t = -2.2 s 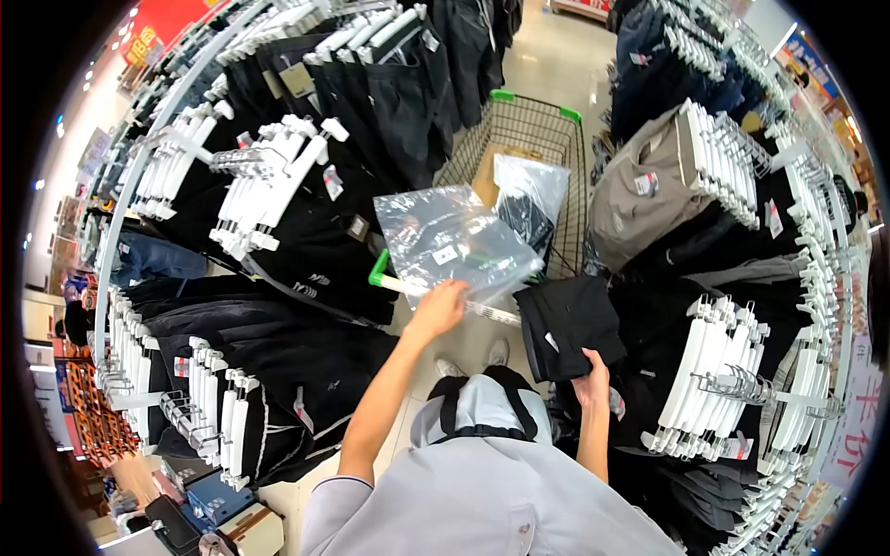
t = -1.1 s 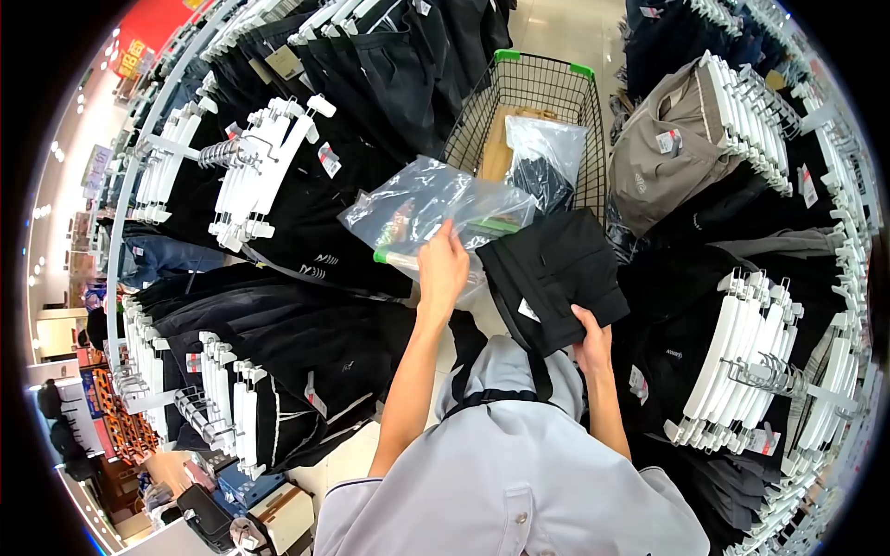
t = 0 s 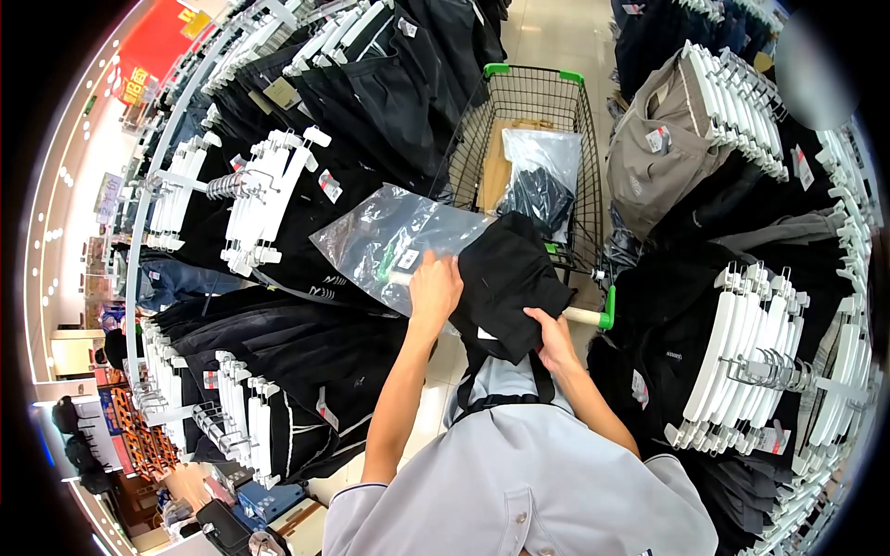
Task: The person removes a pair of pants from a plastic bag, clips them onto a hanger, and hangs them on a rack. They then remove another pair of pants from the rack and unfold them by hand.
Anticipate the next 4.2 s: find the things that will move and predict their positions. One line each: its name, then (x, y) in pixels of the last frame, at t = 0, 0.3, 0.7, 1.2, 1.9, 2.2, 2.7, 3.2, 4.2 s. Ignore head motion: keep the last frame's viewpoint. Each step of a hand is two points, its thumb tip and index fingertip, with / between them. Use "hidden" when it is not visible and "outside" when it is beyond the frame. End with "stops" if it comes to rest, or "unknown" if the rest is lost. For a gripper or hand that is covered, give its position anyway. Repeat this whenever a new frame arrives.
clear plastic zip bag: (396, 245) (408, 241) (418, 249) (423, 248) (428, 235) (429, 229) (424, 227) (418, 234) (493, 225)
folded black pants: (509, 284) (503, 289) (507, 288) (504, 288) (491, 292) (478, 284) (460, 277) (466, 280) (496, 266)
left hand: (454, 261)/(450, 266) (460, 256)/(454, 247) (463, 260)/(457, 253) (462, 262)/(456, 255) (478, 220)/(478, 215) (480, 248)/(486, 232) (414, 283)/(394, 287) (414, 285)/(407, 286) (436, 234)/(447, 246)
right hand: (527, 308)/(528, 298) (514, 317)/(509, 309) (561, 285)/(574, 279) (501, 248)/(525, 234) (490, 242)/(496, 238) (489, 234)/(492, 228) (477, 224)/(479, 224) (488, 224)/(509, 197) (550, 273)/(554, 272)

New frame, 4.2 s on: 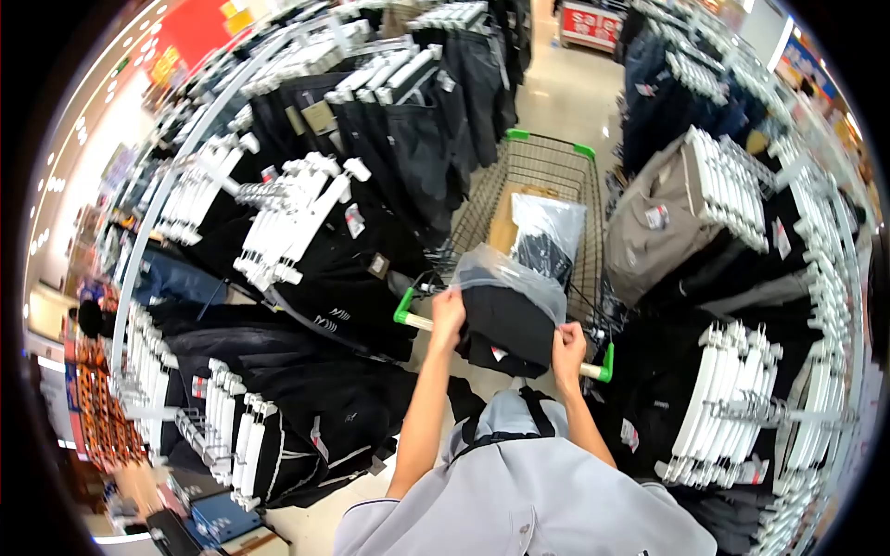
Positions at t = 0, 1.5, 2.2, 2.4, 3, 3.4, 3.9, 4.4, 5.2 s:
clear plastic zip bag: (509, 282) (527, 290) (545, 302) (559, 300) (557, 312) (558, 310) (557, 309) (548, 305) (487, 264)
folded black pants: (508, 320) (536, 292) (544, 301) (552, 300) (548, 306) (546, 303) (545, 303) (541, 300) (475, 256)
left hand: (456, 284)/(464, 297) (463, 292)/(464, 306) (472, 317)/(476, 309) (491, 315)/(494, 303) (512, 344)/(513, 336) (509, 337)/(517, 330) (504, 340)/(515, 333) (503, 339)/(516, 328) (402, 255)/(406, 247)
right hand: (556, 330)/(559, 329) (602, 296)/(598, 294) (622, 308)/(621, 305) (646, 304)/(649, 301) (539, 345)/(540, 335) (540, 340)/(541, 333) (534, 341)/(534, 335) (545, 338)/(547, 328) (602, 290)/(601, 280)

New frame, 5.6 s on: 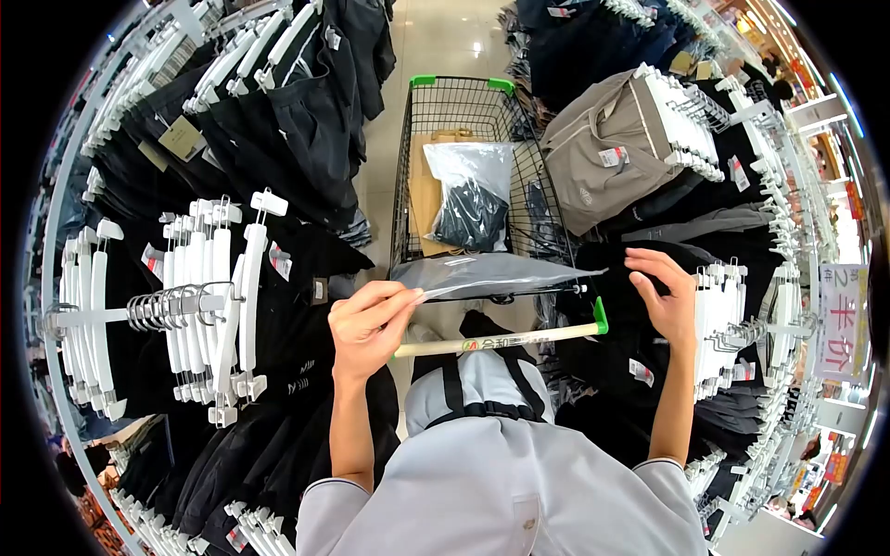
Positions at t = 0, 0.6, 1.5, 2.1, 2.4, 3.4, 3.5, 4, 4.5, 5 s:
clear plastic zip bag: (494, 275) (492, 263) (534, 151) (486, 174) (470, 185) (456, 230) stops
folded black pants: (487, 272) (495, 262) (542, 178) (491, 195) (473, 201) (459, 252) stops
wire shopping cart with green trim: (473, 197) (473, 197) (473, 197) (473, 197) (473, 197) (473, 174) (471, 176) (465, 208) (476, 263) (473, 290)
left hand: (409, 296)/(414, 287) (437, 281)/(439, 271) (487, 216)/(476, 197) (475, 227)/(466, 226) (459, 240)/(443, 244) (393, 249)/(383, 262) (393, 252)/(384, 266) (395, 282)/(389, 296) (404, 339)/(401, 350) (404, 370)/(400, 380)
right hand: (629, 276)/(633, 262) (547, 276)/(547, 268) (625, 112)/(624, 103) (510, 124)/(510, 123) (491, 183)/(488, 169) (552, 228)/(552, 234) (553, 227)/(556, 232) (552, 239)/(558, 227) (558, 270)/(564, 258) (554, 287)/(559, 276)

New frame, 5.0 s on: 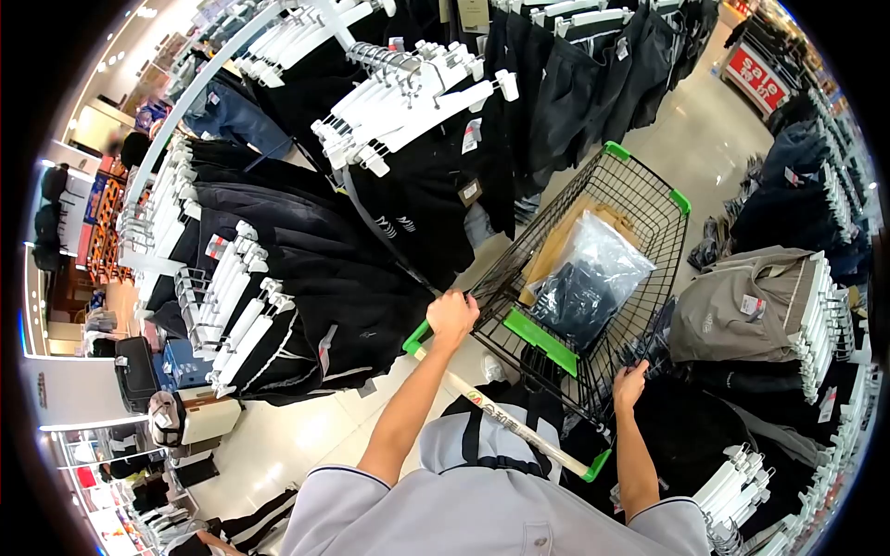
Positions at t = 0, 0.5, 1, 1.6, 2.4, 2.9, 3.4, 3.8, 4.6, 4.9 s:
clear plastic zip bag: (587, 285) (587, 285) (587, 285) (587, 285) (587, 285) (587, 285) (587, 285) (587, 285) (608, 239) (607, 236)
folded black pants: (574, 304) (574, 304) (574, 304) (574, 304) (574, 304) (574, 304) (574, 304) (574, 304) (601, 254) (600, 253)
wire shopping cart with green trim: (574, 296) (572, 295) (576, 294) (575, 293) (581, 281) (592, 268) (595, 258) (602, 248) (607, 225) (604, 222)
left hand: (469, 295)/(457, 300) (466, 296)/(454, 301) (468, 297)/(456, 297) (467, 295)/(455, 300) (478, 280)/(464, 284) (484, 271)/(470, 273) (487, 263)/(473, 266) (495, 268)/(482, 262) (503, 248)/(494, 246) (504, 250)/(495, 251)
right hand: (626, 366)/(638, 362) (623, 367)/(636, 361) (625, 367)/(637, 362) (624, 367)/(637, 361) (631, 354)/(643, 348) (638, 348)/(650, 342) (641, 338)/(653, 333) (662, 302)/(682, 289) (624, 211)/(625, 202) (627, 209)/(627, 210)

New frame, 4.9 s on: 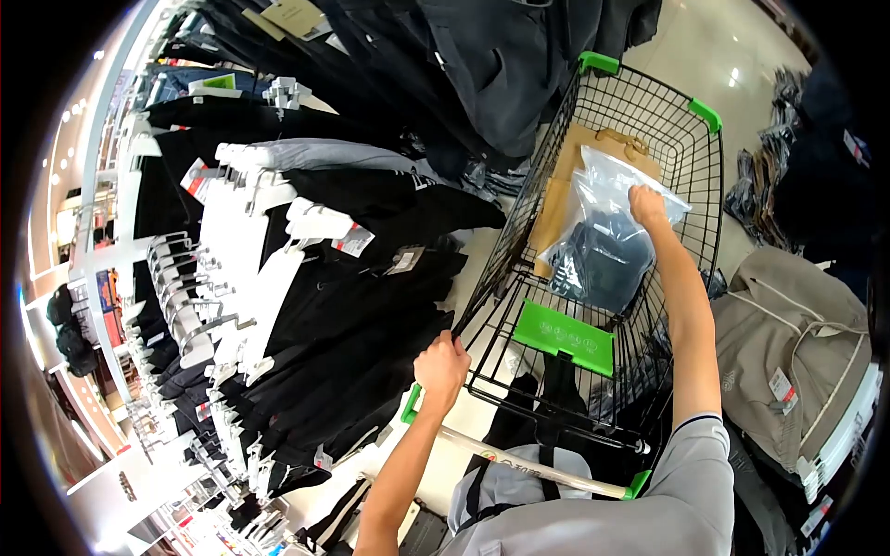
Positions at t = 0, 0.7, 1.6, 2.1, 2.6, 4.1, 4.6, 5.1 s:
clear plastic zip bag: (610, 239) (606, 291) (670, 297) (545, 281) (554, 288) (548, 274) stops
folded black pants: (602, 264) (606, 286) (662, 283) (556, 268) (570, 277) (568, 266) (561, 262) (560, 262)
wire shopping cart with green trim: (595, 259) (591, 291) (583, 356) stops
left hand: (457, 340)/(447, 343) (482, 365)/(473, 351) (527, 502)/(528, 478) (500, 444)/(516, 434) (497, 446)/(509, 435) (481, 438)/(475, 432) (484, 426)/(476, 419) (483, 431)/(475, 422)
right hand: (636, 198)/(636, 197) (618, 369)/(621, 364) (606, 495)/(603, 478) (506, 463)/(508, 453) (508, 451)/(509, 441) (498, 419)/(495, 416) stops

